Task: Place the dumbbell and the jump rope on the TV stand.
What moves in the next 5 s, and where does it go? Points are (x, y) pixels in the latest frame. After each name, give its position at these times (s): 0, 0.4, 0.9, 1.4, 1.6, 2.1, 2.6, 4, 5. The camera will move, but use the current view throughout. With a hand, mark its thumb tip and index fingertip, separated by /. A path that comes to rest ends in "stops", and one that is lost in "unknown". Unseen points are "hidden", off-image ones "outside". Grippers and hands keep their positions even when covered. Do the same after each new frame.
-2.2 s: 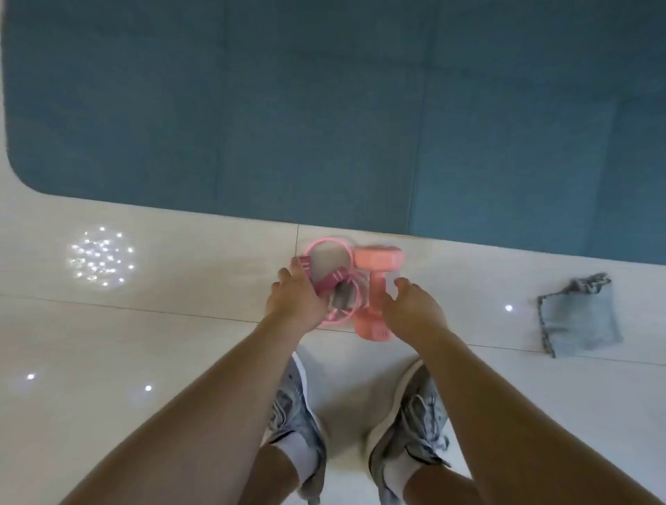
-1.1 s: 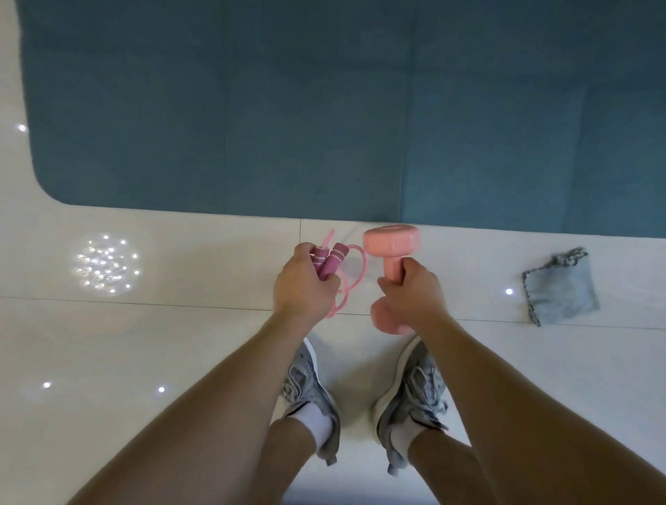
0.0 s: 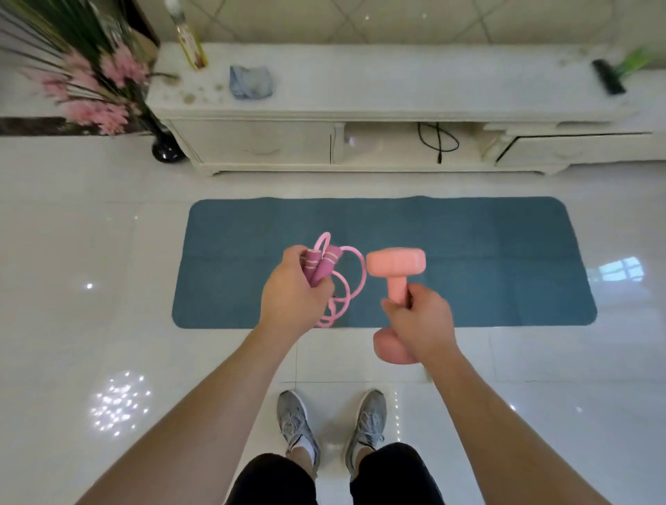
pink dumbbell: (398, 300) (479, 266) (552, 243) outside outside hidden hidden outside outside
pink jump rope: (333, 278) (392, 234) (452, 199) (576, 189) outside hidden hidden outside outside
left hand: (324, 275)/(312, 257) (386, 226)/(365, 201) (440, 192)/(431, 158) (578, 162)/(578, 138) outside unknown
right hand: (389, 300)/(402, 311) (465, 264)/(481, 279) (533, 238)/(549, 260) outside outside unknown

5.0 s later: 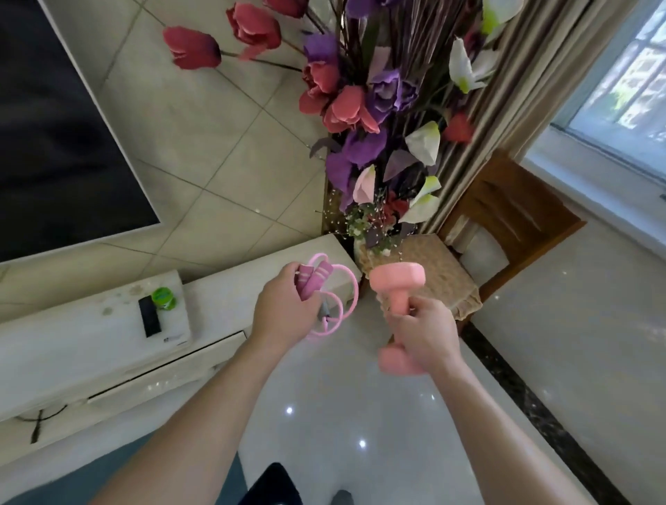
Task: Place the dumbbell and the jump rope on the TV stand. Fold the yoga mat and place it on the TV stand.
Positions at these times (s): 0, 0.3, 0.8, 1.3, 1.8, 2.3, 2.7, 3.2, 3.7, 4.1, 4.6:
pink dumbbell: (399, 312) (373, 259) (337, 223) (338, 251) (337, 257) (334, 257) stops
pink jump rope: (325, 293) (312, 246) (298, 211) (312, 249) (317, 261) (316, 265) stops
left hand: (316, 293)/(311, 276) (303, 242)/(300, 233) (293, 206)/(293, 202) (309, 244)/(308, 241) (315, 257)/(311, 256) (315, 258)/(307, 261) (315, 259)/(303, 259) (315, 255)/(300, 248) (306, 231)/(296, 226) (297, 195)/(287, 187) (283, 153)/(274, 150)
right hand: (394, 316)/(396, 320) (370, 261)/(370, 263) (332, 224)/(337, 227) (335, 252)/(339, 253) (335, 257)/(337, 258) (330, 258)/(335, 258) (331, 257)/(335, 258) (328, 252)/(336, 247) (326, 236)/(329, 235) (323, 200)/(331, 192) (321, 153)/(329, 150)

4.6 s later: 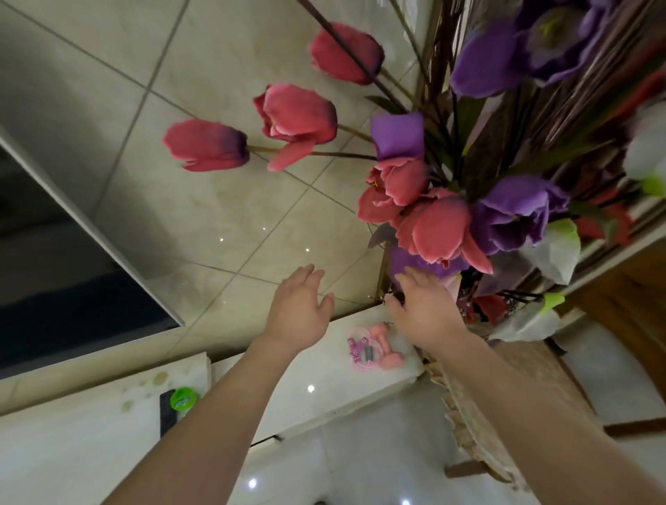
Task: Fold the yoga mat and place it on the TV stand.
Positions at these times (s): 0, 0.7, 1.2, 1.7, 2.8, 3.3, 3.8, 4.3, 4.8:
left hand: (329, 295)/(318, 274) (310, 304)/(306, 277) (353, 362)/(345, 326) outside/(357, 467) outside unknown
right hand: (388, 293)/(398, 276) (391, 309)/(397, 286) (463, 380)/(461, 351) outside/(536, 479) unknown

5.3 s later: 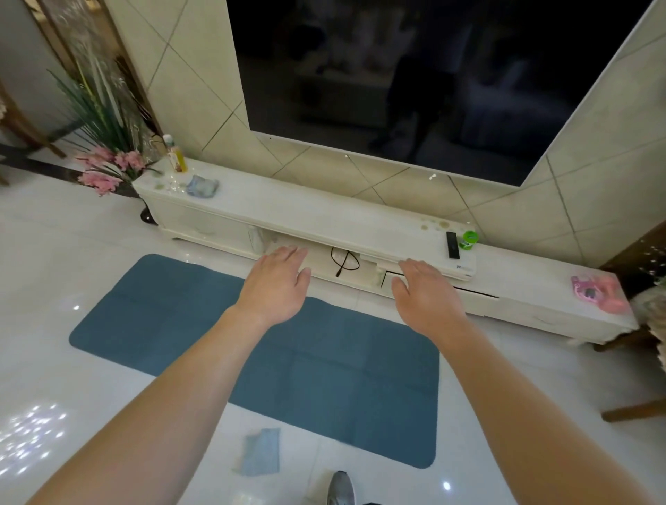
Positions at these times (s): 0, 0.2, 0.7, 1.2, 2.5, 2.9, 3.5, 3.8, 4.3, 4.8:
left hand: (305, 267)/(302, 247) (262, 260)/(265, 242) (121, 260)/(135, 240) (82, 235)/(96, 218) (119, 210)/(132, 203) (158, 259)/(167, 251) (201, 314)/(206, 306) (207, 331)/(213, 323) (205, 362)/(211, 346) (193, 392)/(210, 363)
right hand: (399, 275)/(402, 260) (352, 270)/(362, 255) (203, 279)/(225, 265) (158, 247)/(181, 236) (163, 221)/(181, 222) (196, 268)/(210, 265) (233, 324)/(243, 320) (235, 340)/(244, 335) (227, 364)/(237, 355) (209, 389)/(225, 368)

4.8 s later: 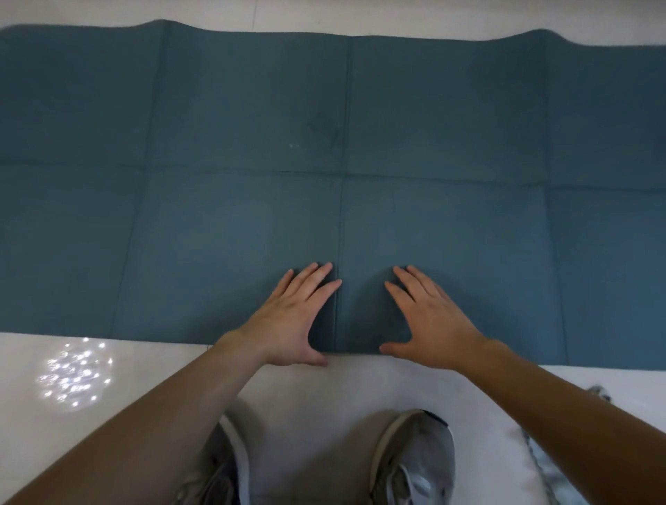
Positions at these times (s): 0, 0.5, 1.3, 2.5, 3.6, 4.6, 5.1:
blue and green yoga mat: (343, 177) (343, 177) (343, 176) (352, 89) (349, 83) (366, 121) (366, 121)
left hand: (331, 360)/(337, 273) (329, 348)/(338, 278) (326, 282)/(319, 285) (335, 5)/(332, 8) outside (330, 137)/(332, 83) (333, 132)/(332, 78)
right hand: (377, 344)/(387, 275) (373, 357)/(381, 282) (392, 289)/(393, 295) outside/(433, 4) (401, 9)/outside (373, 121)/(383, 77) (373, 117)/(384, 75)

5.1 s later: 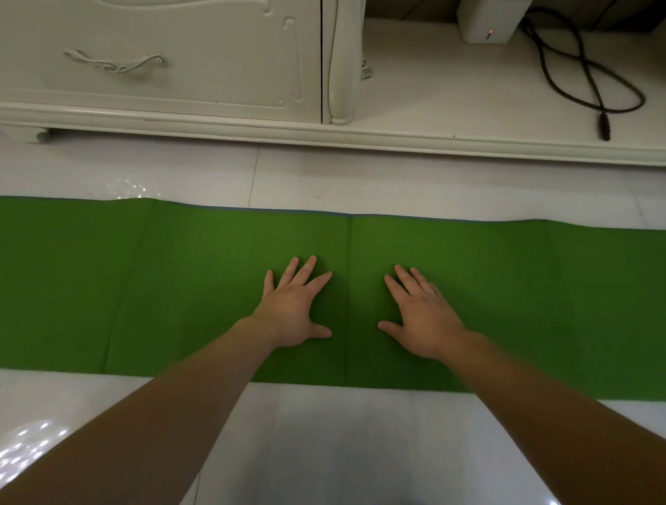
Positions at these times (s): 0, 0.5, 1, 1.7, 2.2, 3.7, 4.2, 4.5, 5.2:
left hand: (332, 332)/(330, 266) (328, 311)/(317, 251) (351, 259)/(334, 182) unknown
right hand: (376, 319)/(386, 267) (390, 314)/(407, 262) (491, 285)/(512, 210) unknown

